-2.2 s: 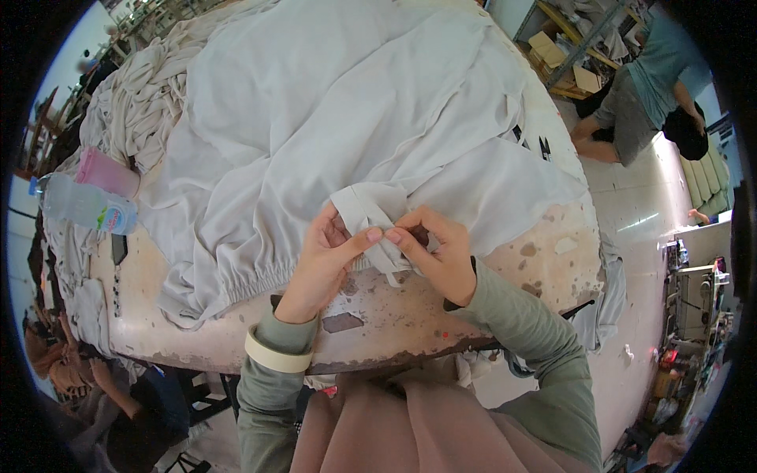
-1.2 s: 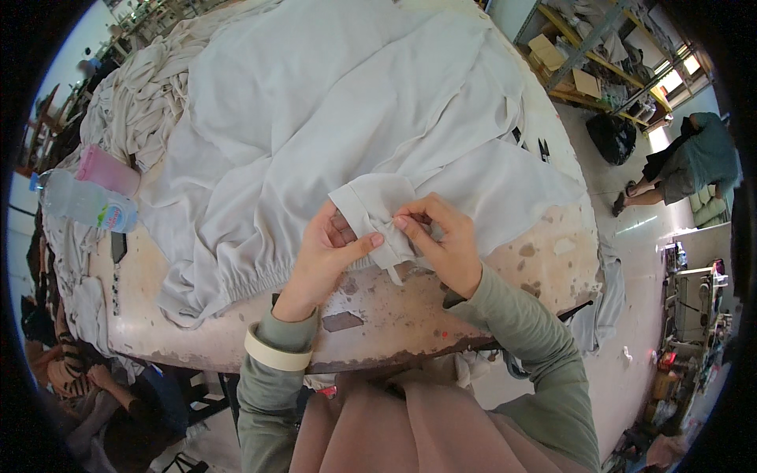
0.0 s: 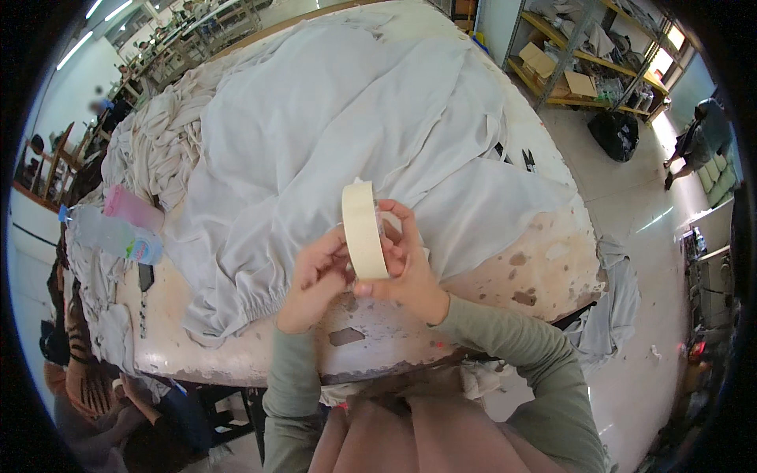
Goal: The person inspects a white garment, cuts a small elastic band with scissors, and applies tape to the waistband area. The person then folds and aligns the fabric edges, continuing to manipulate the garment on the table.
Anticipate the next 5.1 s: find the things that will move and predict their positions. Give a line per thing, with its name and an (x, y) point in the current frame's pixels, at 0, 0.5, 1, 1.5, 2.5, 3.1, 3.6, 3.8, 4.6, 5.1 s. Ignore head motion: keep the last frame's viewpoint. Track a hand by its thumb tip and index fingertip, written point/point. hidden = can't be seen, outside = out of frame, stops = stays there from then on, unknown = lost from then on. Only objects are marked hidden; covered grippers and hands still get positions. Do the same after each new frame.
white garment: (349, 160) (349, 160) (349, 160) (349, 160) (323, 180) (336, 183) stops
roll of masking tape: (364, 231) (373, 244) (369, 245) (337, 226) (327, 260) (347, 264) (336, 256) stops
piece of masking tape: hidden hidden hidden (384, 244) (383, 200) (384, 178) (392, 172) (383, 227) (381, 208) (370, 198)
left hand: (358, 268)/(384, 232) (365, 293)/(378, 250) (383, 279)/(366, 239) (355, 253)/(357, 237) (346, 259)/(351, 253) (347, 237)/(348, 234) (358, 242)/(349, 223) (365, 250)/(360, 226) (359, 246)/(351, 222) (365, 250)/(348, 230)
right hand: (354, 293)/(376, 201) (397, 226)/(388, 170) (389, 216)/(387, 211) (382, 254)/(397, 237) (380, 257)/(396, 191) (382, 246)/(399, 186) (399, 223)/(404, 186) (388, 234)/(391, 212) (382, 252)/(391, 201) (381, 251)/(387, 199)

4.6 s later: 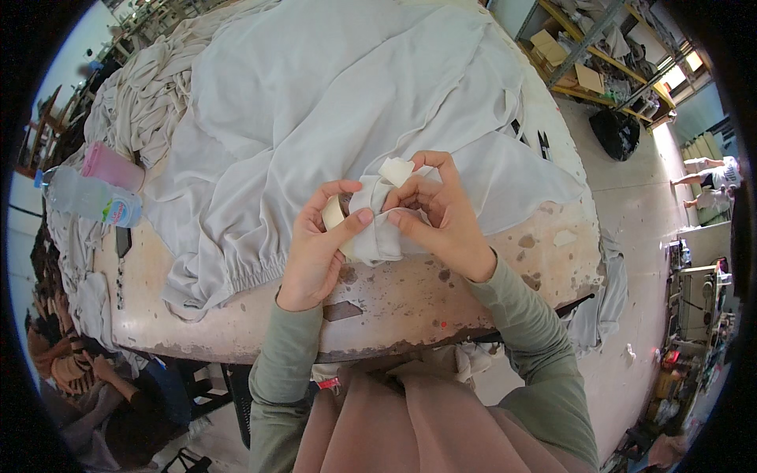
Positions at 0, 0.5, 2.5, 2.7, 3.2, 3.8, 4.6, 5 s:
white garment: (349, 142) (348, 143) (348, 141) (347, 140) (335, 132) (329, 144) (328, 146) (328, 152)
roll of masking tape: (339, 223) (340, 221) (344, 226) (350, 225) (337, 216) (229, 342) (311, 334) (245, 353)
piece of masking tape: (396, 170) (383, 159) (390, 225) (398, 224) hidden hidden hidden hidden
left hand: (368, 212)/(359, 183) (375, 217)/(355, 193) (390, 240)/(382, 196) (392, 246)/(386, 200) (349, 204)/(336, 165) (201, 355)/(196, 318) (400, 267)/(398, 228) (325, 277)/(332, 260)
right hand: (393, 220)/(408, 164) (392, 219)/(402, 161) (396, 203)/(400, 193) (398, 199)/(403, 189) (386, 227)/(368, 204) (524, 182)/(519, 168) (551, 188)/(531, 174) (554, 157)/(539, 152)

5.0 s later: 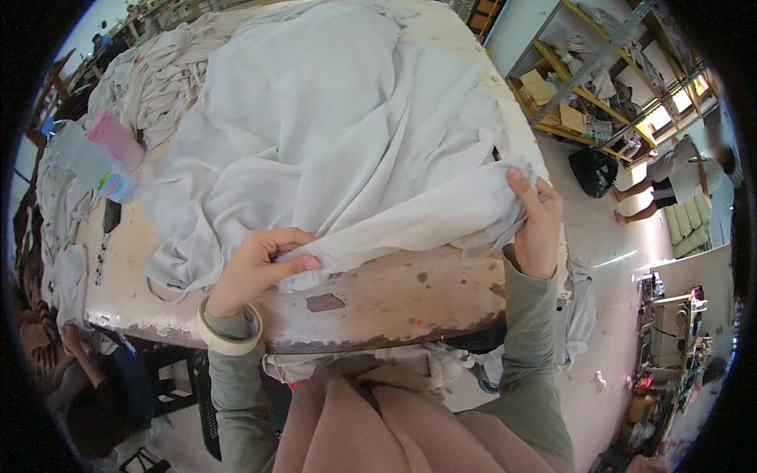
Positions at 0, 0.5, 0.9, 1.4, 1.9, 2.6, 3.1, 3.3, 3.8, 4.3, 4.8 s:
white garment: (331, 154) (316, 214) (285, 211) (316, 169) (322, 171) (309, 139) (336, 121) (336, 131) (316, 154) (298, 148) (287, 180)
roll of masking tape: (229, 330) (214, 420) (189, 362) (285, 389) (268, 397) (191, 381) (186, 307) (182, 308) (181, 311) (180, 329) (190, 411)
left hand: (315, 264)/(322, 250) (192, 320)/(185, 309) (144, 255)/(148, 262) (353, 255)/(356, 235) (344, 289)/(348, 271) (124, 226)/(128, 205) (164, 190)/(164, 181) (165, 191)/(166, 181) (156, 197)/(156, 189) (136, 212)/(140, 194) (141, 305)/(149, 280)
right hand: (525, 174)/(513, 171) (583, 315)/(575, 313) (533, 352)/(509, 358) (376, 253)/(378, 236) (425, 224)/(414, 196) (500, 208)/(515, 218) (544, 188)/(542, 207) (545, 200)/(548, 217) (540, 241)/(529, 246) (326, 236)/(329, 215) (513, 217)/(514, 206)

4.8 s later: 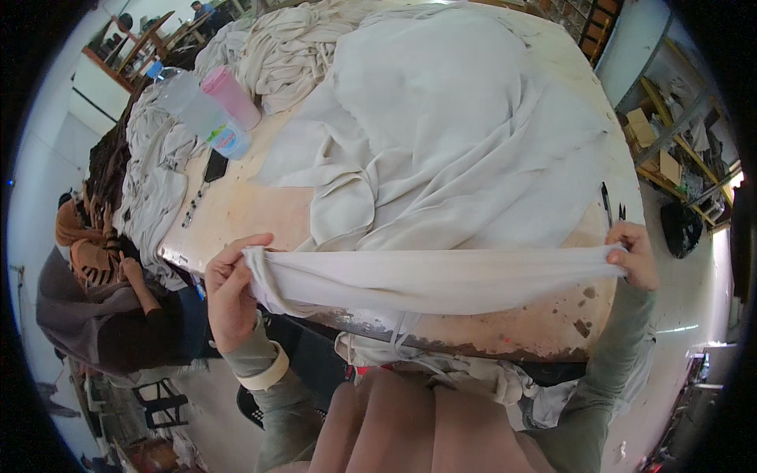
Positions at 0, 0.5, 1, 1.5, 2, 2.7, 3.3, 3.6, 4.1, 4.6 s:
white garment: (432, 177) (431, 192) (447, 204) (454, 189) (471, 157) (462, 149) (470, 157) (462, 159) (464, 163) (436, 162)
roll of masking tape: (264, 370) (276, 379) (279, 378) (285, 367) (372, 325) (361, 324) (359, 321) (354, 327) (363, 326) (357, 328)
left hand: (246, 259)/(260, 237) (264, 272)/(277, 257) (276, 266)/(286, 256) (272, 235)/(276, 220) (517, 251)/(524, 213) (496, 232)/(491, 241) (486, 249)/(491, 213) (496, 269)/(495, 264) (491, 248)/(495, 226) (483, 229)/(486, 206)
right hand: (612, 261)/(613, 250) (630, 250)/(632, 251) (578, 211)/(581, 194) (575, 213)/(578, 192) (528, 233)/(544, 194) (516, 218)/(506, 206) (517, 238)/(515, 230) (499, 224)/(492, 222) (504, 220)/(496, 218) (501, 224)/(500, 208)

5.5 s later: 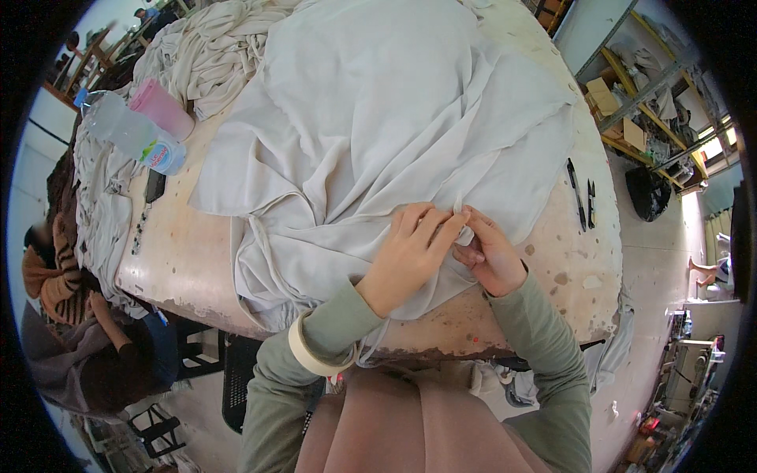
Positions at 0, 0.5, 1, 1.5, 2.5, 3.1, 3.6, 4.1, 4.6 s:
white garment: (373, 154) (378, 156) (388, 157) (375, 157) (391, 160) (403, 169) (376, 159) (383, 153) (409, 152)
roll of masking tape: (317, 351) (313, 349) (308, 344) (314, 349) (292, 364) (265, 419) (245, 425) (251, 321) (276, 364)
left hand: (445, 238)/(461, 214) (444, 228)/(443, 212) (430, 201)/(436, 197) (449, 219)/(447, 206) (389, 222)/(382, 221) (323, 330)/(312, 320) (252, 297)/(235, 288) (411, 215)/(405, 226) (361, 188)/(351, 203)
right hand: (465, 209)/(455, 211) (452, 227)/(470, 194) (449, 229)/(446, 210) (468, 214)/(471, 201) (619, 179)/(621, 171) (628, 167)/(641, 162) (437, 172)/(436, 171) (424, 276)/(424, 255) (499, 209)/(491, 212)

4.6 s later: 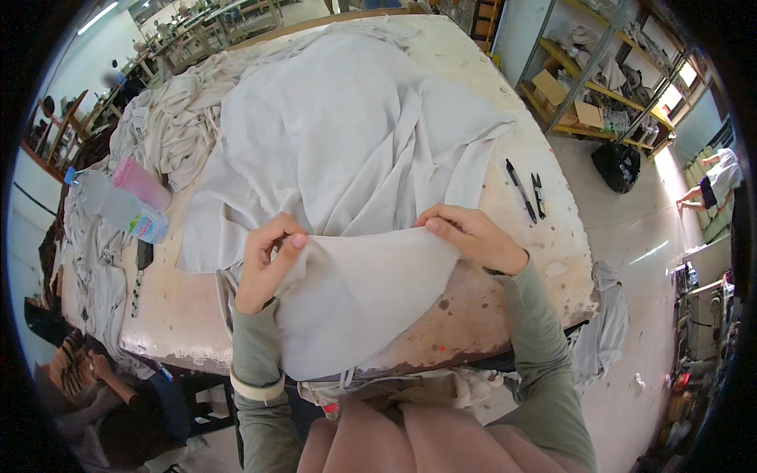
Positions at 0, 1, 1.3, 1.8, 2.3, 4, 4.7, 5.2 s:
white garment: (337, 195) (335, 201) (329, 202) (329, 200) (330, 190) (320, 206) (314, 202) (341, 233)
roll of masking tape: (257, 387) (261, 381) (258, 382) (251, 386) (258, 385) (249, 389) (250, 361) (230, 368)
left hand: (301, 233)/(299, 247) (344, 261)/(331, 260) (310, 236)/(302, 250) (208, 224)/(208, 238) (332, 256)/(321, 219) (207, 223)/(218, 212) (438, 251)/(449, 232) (298, 185)/(292, 179)
right hand: (429, 225)/(427, 230) (377, 281)/(373, 270) (405, 256)/(402, 250) (426, 230)/(429, 227) (385, 272)/(381, 261) (453, 204)/(448, 201) (441, 293)/(433, 282) (529, 253)/(535, 240)

